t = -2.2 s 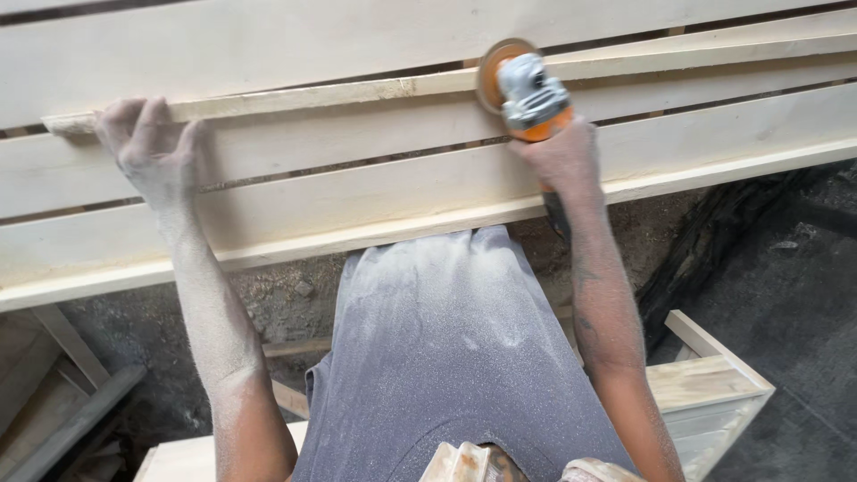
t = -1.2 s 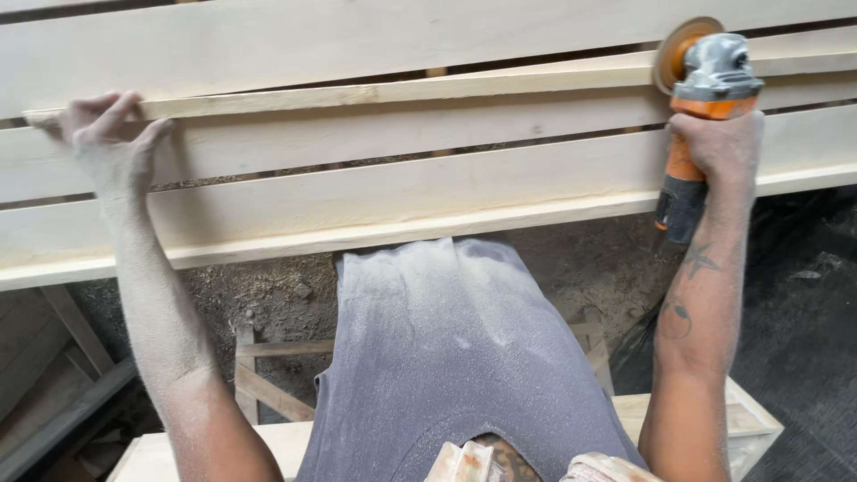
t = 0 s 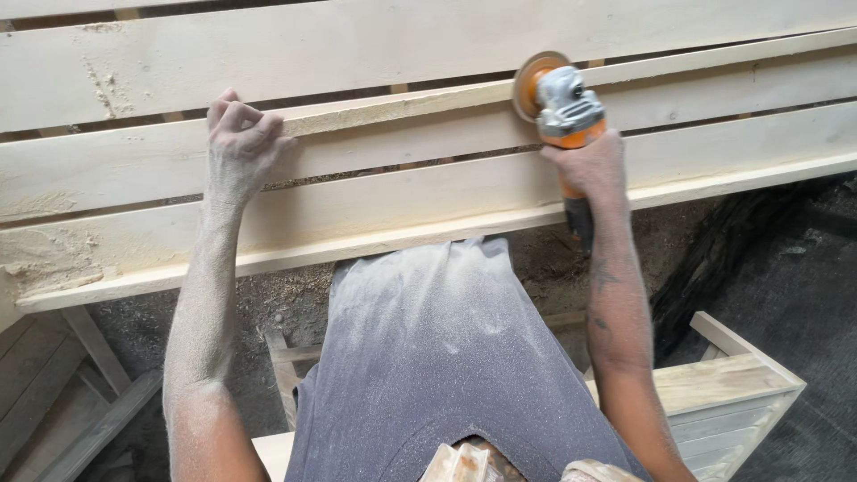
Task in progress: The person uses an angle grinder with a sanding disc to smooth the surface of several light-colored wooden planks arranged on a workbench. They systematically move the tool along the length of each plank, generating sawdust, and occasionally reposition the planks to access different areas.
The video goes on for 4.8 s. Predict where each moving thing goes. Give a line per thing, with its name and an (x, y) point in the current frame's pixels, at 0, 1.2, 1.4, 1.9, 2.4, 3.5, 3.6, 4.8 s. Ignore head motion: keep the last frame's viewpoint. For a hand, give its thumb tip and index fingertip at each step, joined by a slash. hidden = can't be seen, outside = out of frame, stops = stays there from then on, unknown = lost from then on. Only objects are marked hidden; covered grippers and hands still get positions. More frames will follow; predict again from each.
orange and grey angle grinder: (570, 129) (612, 108) (692, 108) (765, 105) (524, 121) (784, 83) (784, 79) (587, 91)
long thin wooden strip: (509, 92) (554, 80) (595, 77) (603, 81) (590, 70) (661, 46) (665, 74) (665, 74)
left hand: (296, 139)/(281, 133) (366, 135)/(349, 122) (356, 139)/(341, 124) (346, 140)/(333, 120) (358, 129)/(346, 114) (321, 136)/(312, 112) (354, 130)/(348, 110) (676, 114)/(654, 122)
right hand: (544, 154)/(569, 136) (583, 135)/(606, 113) (666, 124)/(684, 105) (735, 119)/(749, 99) (503, 150)/(530, 124) (753, 98)/(766, 81) (757, 94)/(767, 75) (591, 112)/(603, 89)

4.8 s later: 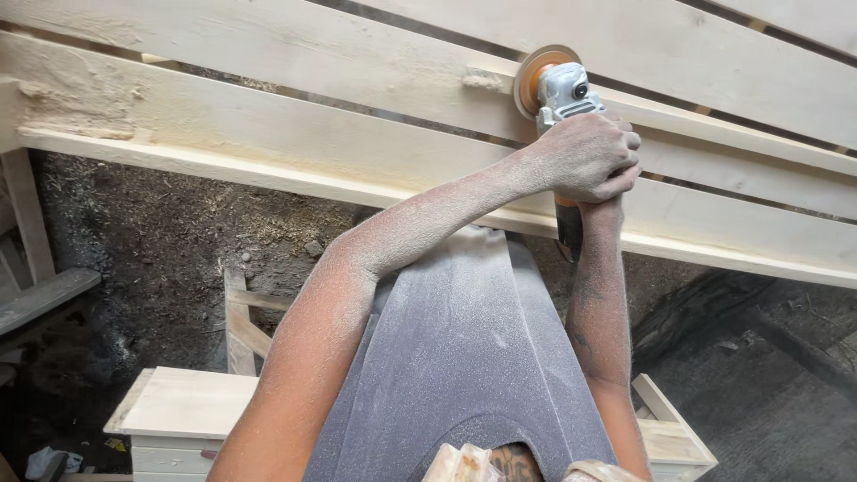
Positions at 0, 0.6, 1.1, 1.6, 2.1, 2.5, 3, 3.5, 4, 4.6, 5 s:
orange and grey angle grinder: (568, 118) (548, 120) (480, 117) (587, 170) (586, 269) (490, 220) (480, 163) (488, 139) (404, 108) (360, 103) (377, 103)
long thin wooden strip: (669, 123) (669, 123) (669, 123) (669, 123) (509, 120) (459, 68) (523, 92) (510, 98) (445, 80) (417, 73) (411, 68)
left hand: (633, 171)/(611, 173) (609, 173)/(589, 172) (546, 175)/(531, 173) (634, 235)/(614, 229) (347, 92)/(345, 58) (334, 32)/(336, 13) (339, 34)/(333, 17) (306, 50)/(297, 36) (301, 54)/(292, 45) stops
right hand: (562, 144)/(582, 128) (535, 147)/(558, 129) (494, 165)/(522, 141) (591, 173)/(592, 163) (569, 258)/(584, 255) (464, 215)/(487, 214) (447, 175)/(469, 176) (459, 158)/(479, 146) (377, 132)/(398, 123) (336, 129)/(359, 113) (353, 133)/(375, 117)

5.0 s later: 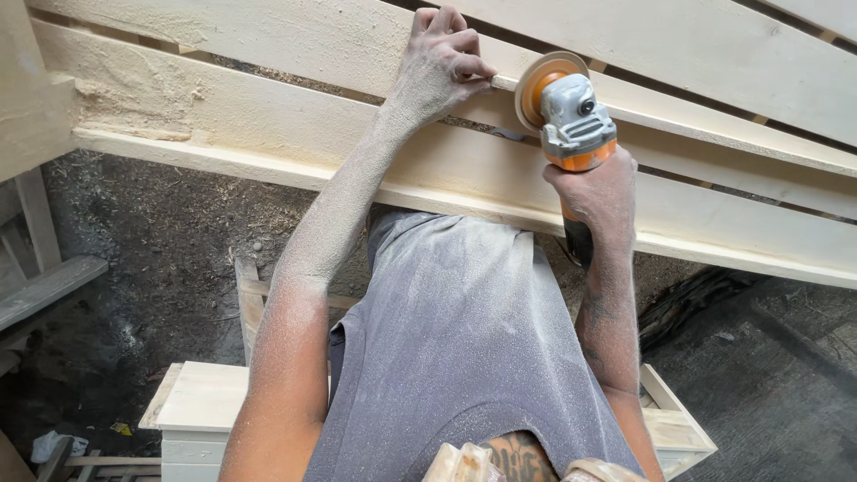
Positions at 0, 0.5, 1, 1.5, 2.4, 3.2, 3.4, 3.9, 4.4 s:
orange and grey angle grinder: (578, 145) (565, 146) (573, 148) (561, 151) (584, 167) (677, 244) (632, 213) (538, 176) (654, 257)
long thin wooden strip: (656, 122) (656, 128) (664, 129) (656, 127) (670, 137) (609, 149) (589, 143) (557, 147) (515, 131)
left hand: (492, 88)/(489, 76) (496, 90)/(490, 78) (496, 90)/(491, 80) (492, 95)/(493, 81) (487, 89)/(482, 80) (460, 75)/(460, 64) (456, 77)/(462, 57) (370, 48)/(378, 38) (292, 8)/outside
right hand: (549, 173)/(568, 156) (536, 175)/(556, 158) (545, 176)/(564, 161) (535, 178)/(559, 159) (552, 187)/(580, 173) (651, 245)/(671, 240) (605, 221)/(627, 217) (515, 203)/(546, 189) (627, 256)/(646, 252)

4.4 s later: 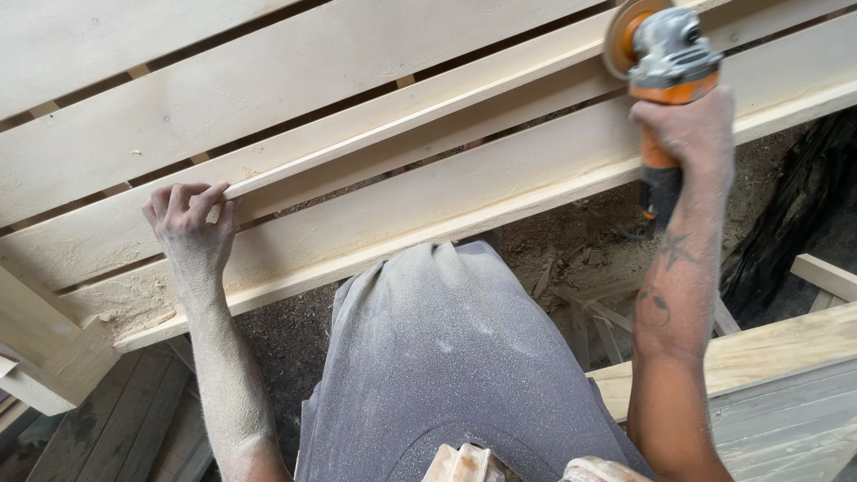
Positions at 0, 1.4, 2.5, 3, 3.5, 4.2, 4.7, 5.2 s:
orange and grey angle grinder: (669, 88) (631, 51) outside (534, 47) (615, 20) outside outside (438, 98)
long thin wooden strip: (449, 104) (442, 69) (459, 41) (441, 41) (460, 34) (486, 19) (440, 46) (453, 54)
left hand: (232, 199)/(225, 194) (369, 106)/(358, 104) (383, 81)/(373, 72) (384, 74)/(373, 63) (416, 62)/(406, 55) (422, 53)/(415, 48) (376, 84)/(368, 72) (331, 123)/(321, 115)
right hand: (635, 115)/(662, 88) (605, 83)/(627, 61) (673, 25)/outside (521, 87)/(547, 52) (591, 62)/(619, 33) outside (654, 30)/outside (462, 137)/(476, 100)

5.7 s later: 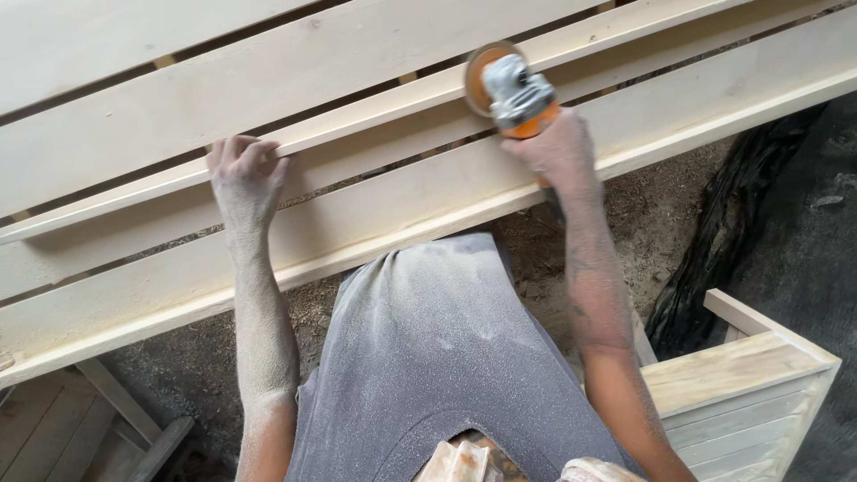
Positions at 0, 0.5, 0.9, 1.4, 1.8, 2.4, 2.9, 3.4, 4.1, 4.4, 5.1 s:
orange and grey angle grinder: (525, 112) (692, 65) (733, 55) (540, 104) (567, 100) (786, 32) (630, 67) (455, 140) (713, 52) (759, 24) (570, 64)
long thin wooden strip: (395, 111) (428, 88) (428, 97) (418, 110) (436, 115) (468, 98) (460, 102) (470, 95) (465, 96) (444, 98) (431, 95)
left hand: (288, 161)/(274, 153) (410, 106)/(397, 98) (405, 109)/(399, 107) (391, 126)/(387, 123) (387, 144)/(378, 140) (371, 153)/(362, 151) (369, 155)/(357, 150) (374, 160)/(360, 160) (333, 171)/(315, 170) (351, 152)/(336, 151) (393, 125)/(381, 118)
right hand: (505, 149)/(534, 123) (660, 90)/(683, 68) (698, 77)/(718, 54) (531, 140)/(556, 118) (555, 143)/(578, 119) (750, 60)/(767, 38) (611, 108)/(628, 76) (469, 178)/(480, 146) (683, 82)/(707, 56) (725, 56)/(751, 30) (556, 105)/(582, 77)

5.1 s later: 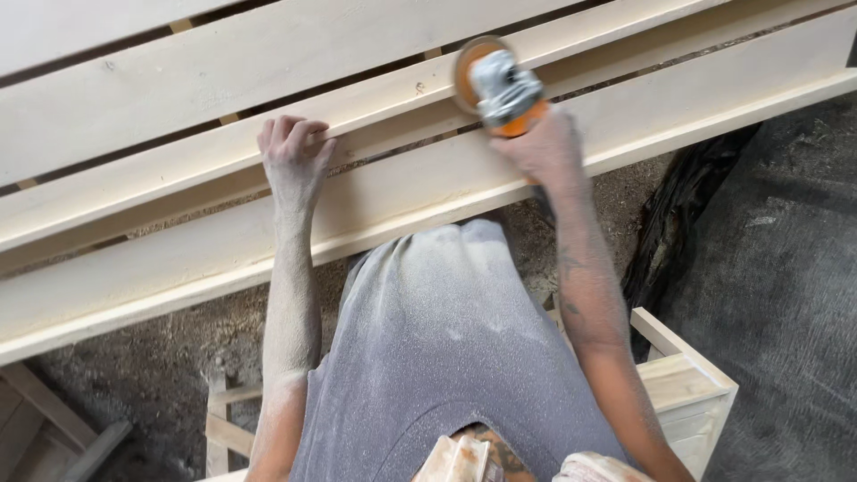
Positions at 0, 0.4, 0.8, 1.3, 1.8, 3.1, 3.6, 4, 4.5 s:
orange and grey angle grinder: (510, 107) (517, 108) (657, 91) (760, 67) (546, 86) (801, 36) (586, 61) (665, 52) (823, 41)
long thin wooden strip: (375, 116) (408, 111) (441, 94) (435, 88) (391, 97) (496, 63) (467, 65) (489, 60) (508, 61)
left hand: (333, 141)/(321, 134) (338, 141)/(323, 133) (366, 130)/(346, 124) (373, 119)/(351, 112) (369, 117)/(352, 108) (454, 85)/(444, 71) (443, 82)/(431, 73) (442, 85)/(429, 76) (387, 107)/(369, 103)
right hand: (494, 144)/(521, 120) (503, 148)/(527, 123) (629, 120)/(652, 98) (724, 88)/(746, 68) (529, 124)/(552, 100) (764, 59)/(793, 37) (575, 101)/(600, 78) (638, 94)/(664, 70) (783, 68)/(805, 49)

